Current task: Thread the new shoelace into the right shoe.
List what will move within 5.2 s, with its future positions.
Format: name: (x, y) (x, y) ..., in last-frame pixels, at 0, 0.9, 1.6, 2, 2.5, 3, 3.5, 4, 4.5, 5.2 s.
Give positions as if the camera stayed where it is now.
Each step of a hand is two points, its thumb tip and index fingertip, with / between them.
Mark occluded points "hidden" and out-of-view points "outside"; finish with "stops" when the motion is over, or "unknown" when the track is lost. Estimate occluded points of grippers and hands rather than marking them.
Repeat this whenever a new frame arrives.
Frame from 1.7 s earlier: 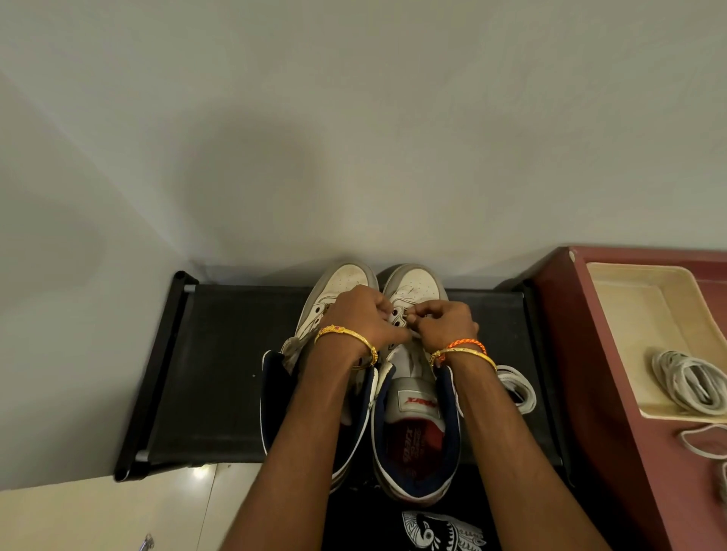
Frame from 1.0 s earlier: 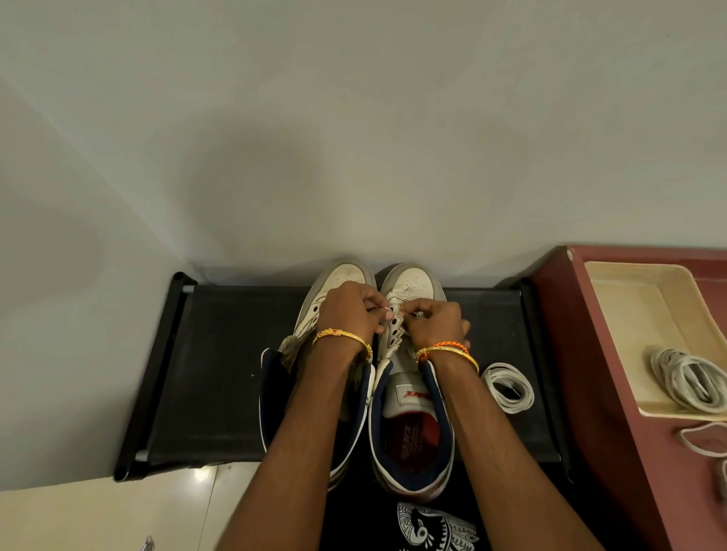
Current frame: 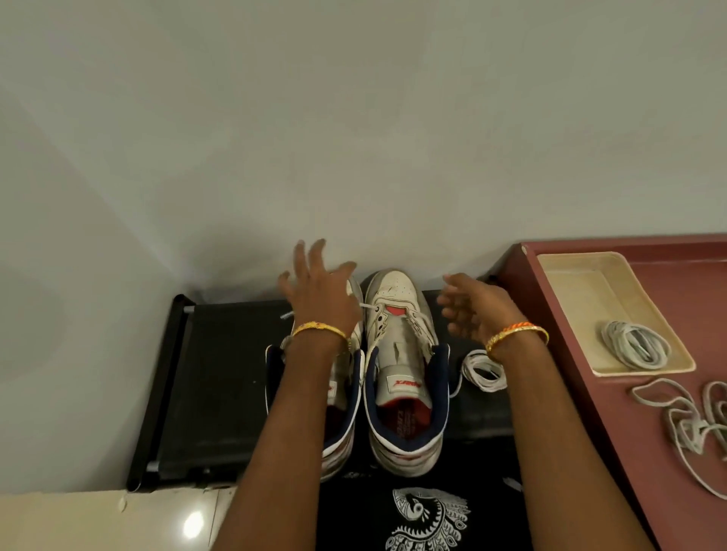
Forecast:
white flat shoelace: (482, 370) (356, 284) (293, 307) (288, 303) (360, 294) (277, 321) (367, 300) (405, 303) stops
left hand: (349, 295)/(354, 267) (230, 228)/(234, 220) (381, 300)/(380, 299) (372, 289)/(368, 290) (223, 269)/(217, 268) (382, 298)/(385, 300) (301, 283)/(298, 274) (377, 297)/(379, 297) (379, 302)/(375, 300) (374, 292)/(371, 296)
right hand: (434, 285)/(435, 297) (441, 346)/(458, 335) (422, 331)/(434, 321) (438, 324)/(445, 320) (449, 327)/(459, 324) (437, 324)/(438, 317) (432, 324)/(436, 323) (464, 287)/(463, 286) (423, 312)/(426, 312) (425, 308)/(439, 324)

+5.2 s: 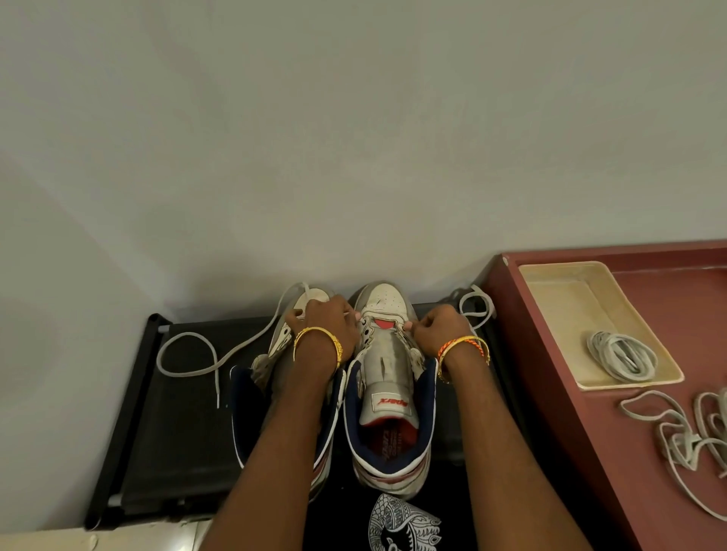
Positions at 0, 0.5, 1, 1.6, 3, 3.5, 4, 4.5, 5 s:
white flat shoelace: (381, 317) (386, 324) (491, 309) (519, 282) (367, 318) (399, 314) hidden hidden hidden
left hand: (353, 308)/(350, 312) (342, 237)/(359, 244) unknown
right hand: (406, 322)/(420, 339) (458, 234)/(448, 258) outside unknown

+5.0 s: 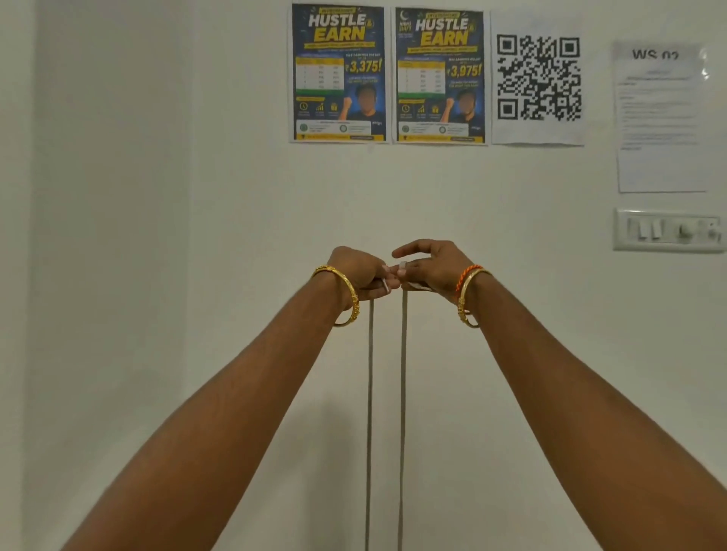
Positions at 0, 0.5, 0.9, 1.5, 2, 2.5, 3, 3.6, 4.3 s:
white flat shoelace: (370, 409) (373, 398) (370, 386) (389, 380) outside outside outside outside outside
left hand: (383, 274)/(390, 273) (390, 258)/(392, 263) (371, 255)/(386, 255) (375, 245)/(388, 250) (330, 366)/(334, 370) outside outside outside outside
right hand: (400, 275)/(394, 258) (400, 260)/(404, 253) (402, 248)/(395, 244) (390, 255)/(385, 253) (426, 362)/(426, 367) outside outside outside outside

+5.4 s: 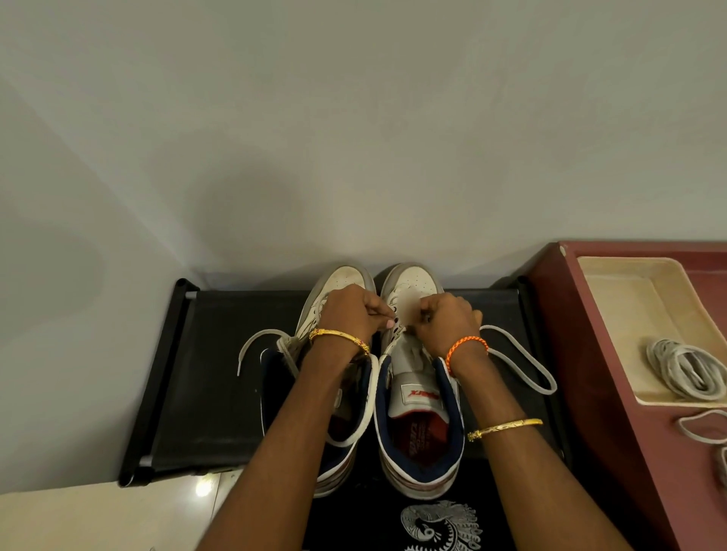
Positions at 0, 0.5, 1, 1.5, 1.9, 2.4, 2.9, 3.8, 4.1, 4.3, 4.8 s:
white flat shoelace: (398, 326) (397, 321) (408, 322) (369, 315) (403, 323) (379, 310) (396, 317) (356, 308) (388, 314) (385, 309) (391, 312)
white and navy right sneaker: (417, 384) (414, 385) (418, 387) (420, 396) (417, 399) (416, 394) (422, 395) stops
left hand: (392, 317)/(391, 308) (392, 316)/(390, 308) (356, 283)/(360, 280) (175, 238)/(165, 222) (386, 313)/(389, 303) (280, 264)/(287, 257) (381, 292)/(390, 280) (226, 303)/(223, 278) (381, 306)/(384, 291) (368, 303)/(366, 300) (382, 310)/(382, 282)
right hand: (413, 318)/(408, 317) (406, 323)/(402, 314) (435, 348)/(442, 325) (446, 350)/(442, 348) (436, 348)/(439, 342) (435, 349)/(442, 337) (443, 354)/(441, 351) (455, 359)/(453, 354) (452, 358)/(450, 350) (457, 361)/(454, 353) (455, 349)/(453, 351)

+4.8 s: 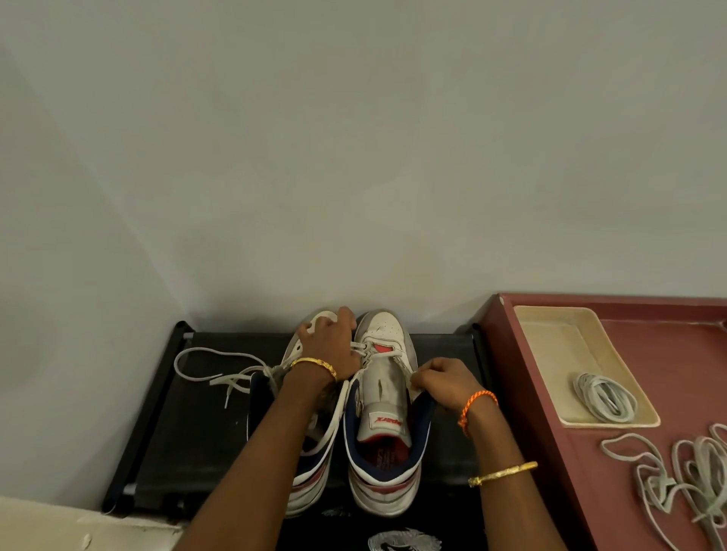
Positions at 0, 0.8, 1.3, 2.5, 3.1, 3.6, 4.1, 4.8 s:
white flat shoelace: (361, 349) (384, 292) (373, 361) (367, 460) (369, 458) (370, 461) (378, 460) (382, 461)
white and navy right sneaker: (384, 411) (383, 426) (383, 426) (383, 426) (388, 410) stops
left hand: (353, 347)/(354, 323) (284, 256)/(277, 241) (159, 329)/(170, 315) (407, 320)/(408, 321) (384, 348)/(383, 349) (387, 354)/(383, 363) stops
right hand: (412, 379)/(411, 380) (477, 311)/(466, 316) (560, 394)/(570, 401) (411, 318)/(420, 292) (405, 378)/(396, 364) (419, 389)/(399, 371) stops

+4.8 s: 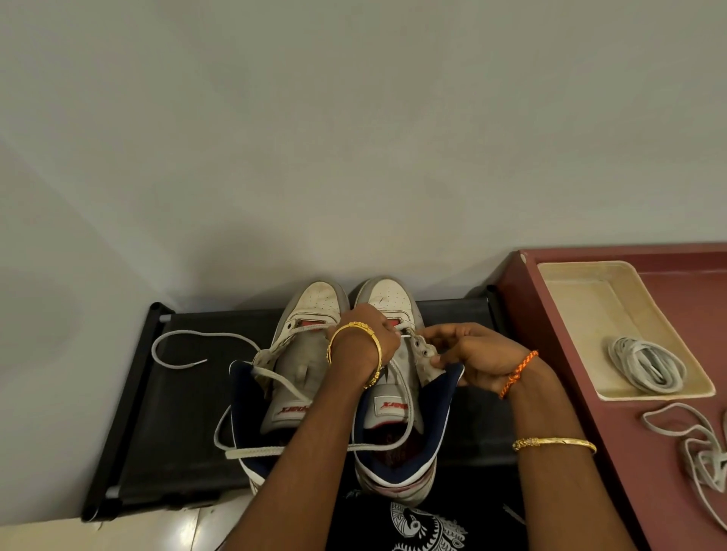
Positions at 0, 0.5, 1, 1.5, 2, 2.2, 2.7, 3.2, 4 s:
white flat shoelace: (392, 445) (391, 449) (393, 446) (391, 446) (368, 326) (391, 335) (384, 385) (373, 374) (415, 329)
white and navy right sneaker: (395, 392) (393, 390) (394, 389) (393, 390) (399, 408) (418, 422) (421, 414) (422, 395) (420, 390)
left hand: (394, 326)/(385, 332) (397, 329)/(393, 334) (397, 328)/(393, 335) (402, 332)/(398, 331) (441, 370)/(455, 355) (461, 381)/(474, 375) (453, 413)/(451, 345) (447, 381)/(439, 374) (445, 373)/(428, 360)
right hand: (434, 365)/(408, 342) (437, 366)/(411, 341) (437, 365)/(411, 340) (411, 335)/(411, 334) (476, 314)/(468, 316) (558, 292)/(551, 291) (519, 301)/(514, 308) (460, 323)/(456, 329) (466, 306)/(483, 306)

